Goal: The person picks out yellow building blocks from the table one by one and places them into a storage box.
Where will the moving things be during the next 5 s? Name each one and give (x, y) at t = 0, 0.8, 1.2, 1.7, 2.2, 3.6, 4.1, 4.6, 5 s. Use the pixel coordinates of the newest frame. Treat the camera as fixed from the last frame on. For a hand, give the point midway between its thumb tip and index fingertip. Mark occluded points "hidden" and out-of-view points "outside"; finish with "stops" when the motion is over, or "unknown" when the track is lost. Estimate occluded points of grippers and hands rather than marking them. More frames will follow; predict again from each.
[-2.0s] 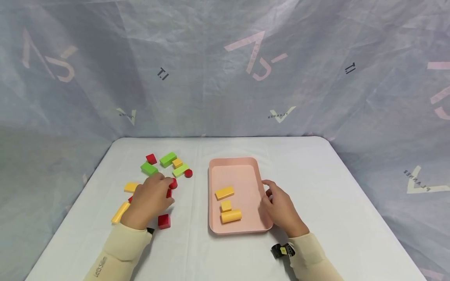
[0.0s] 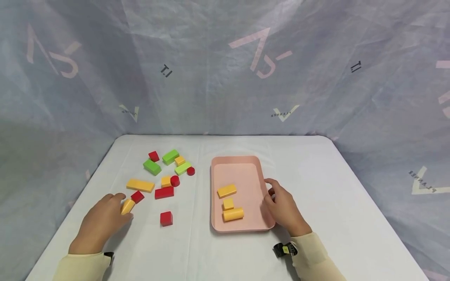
long yellow cylinder block: (125, 209) (127, 208) (126, 205) (126, 201) (134, 196) (167, 183) (177, 180) (184, 176) (192, 173)
left hand: (126, 209) (126, 210) (124, 208) (125, 204) (136, 198) (166, 184) (173, 181) (181, 179) (190, 175)

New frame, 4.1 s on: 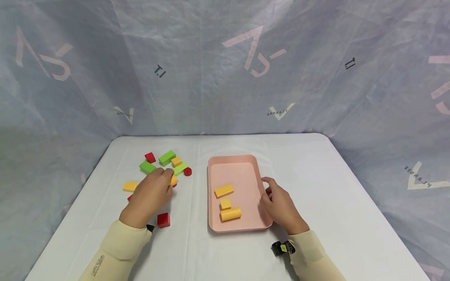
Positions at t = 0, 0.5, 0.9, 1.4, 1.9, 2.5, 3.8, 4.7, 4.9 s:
long yellow cylinder block: (172, 181) (180, 177) (187, 174) (194, 173) (202, 174) (212, 176) (232, 186) (237, 192) (239, 192)
left hand: (170, 182) (177, 180) (186, 176) (193, 174) (201, 175) (211, 177) (229, 190) (236, 195) (237, 195)

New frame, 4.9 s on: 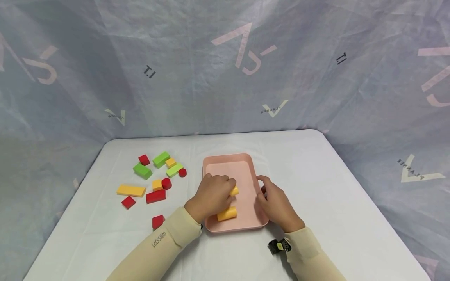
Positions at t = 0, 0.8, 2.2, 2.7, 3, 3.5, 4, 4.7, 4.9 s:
long yellow cylinder block: (233, 191) (238, 196) (239, 201) (238, 202) stops
left hand: (232, 194) (237, 198) (235, 201) (232, 201) (231, 198) (228, 193) (218, 186) (208, 182) (206, 181)

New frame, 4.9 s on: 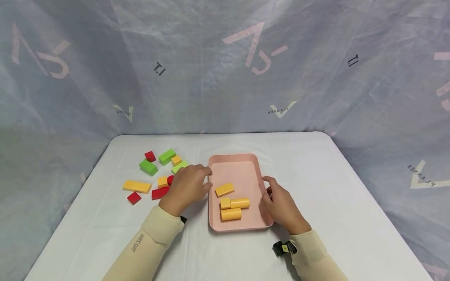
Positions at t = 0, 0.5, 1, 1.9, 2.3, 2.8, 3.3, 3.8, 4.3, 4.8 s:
left hand: (212, 180) (206, 177) (198, 174) (176, 169) (169, 173) (166, 175) (165, 177) stops

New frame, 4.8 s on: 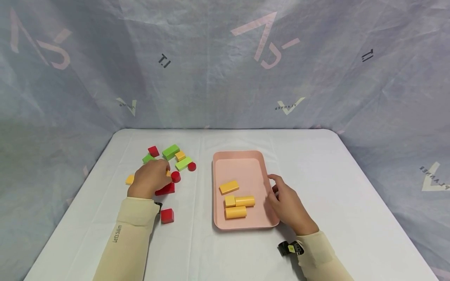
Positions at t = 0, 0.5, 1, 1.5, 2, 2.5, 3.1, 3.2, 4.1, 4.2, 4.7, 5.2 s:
yellow cube block: (168, 173) (170, 170) (174, 166) (183, 164) (192, 164) (200, 163) (209, 166) (210, 166) (227, 172) (228, 173) (230, 178) (230, 180)
left hand: (169, 177) (171, 173) (176, 169) (183, 167) (194, 165) (203, 164) (211, 165) (212, 165) (229, 174) (229, 176) (230, 179) (230, 181)

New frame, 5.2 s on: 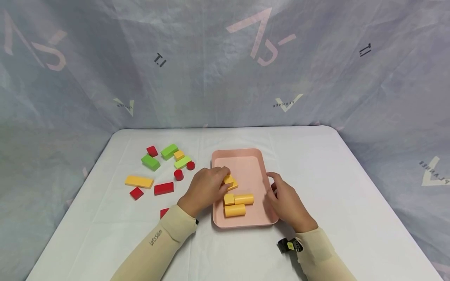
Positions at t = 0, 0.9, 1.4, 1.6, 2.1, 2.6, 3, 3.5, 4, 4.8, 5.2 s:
left hand: (228, 180) (227, 180) (222, 175) (219, 173) (209, 165) (202, 163) (195, 161) (184, 159) (180, 157) stops

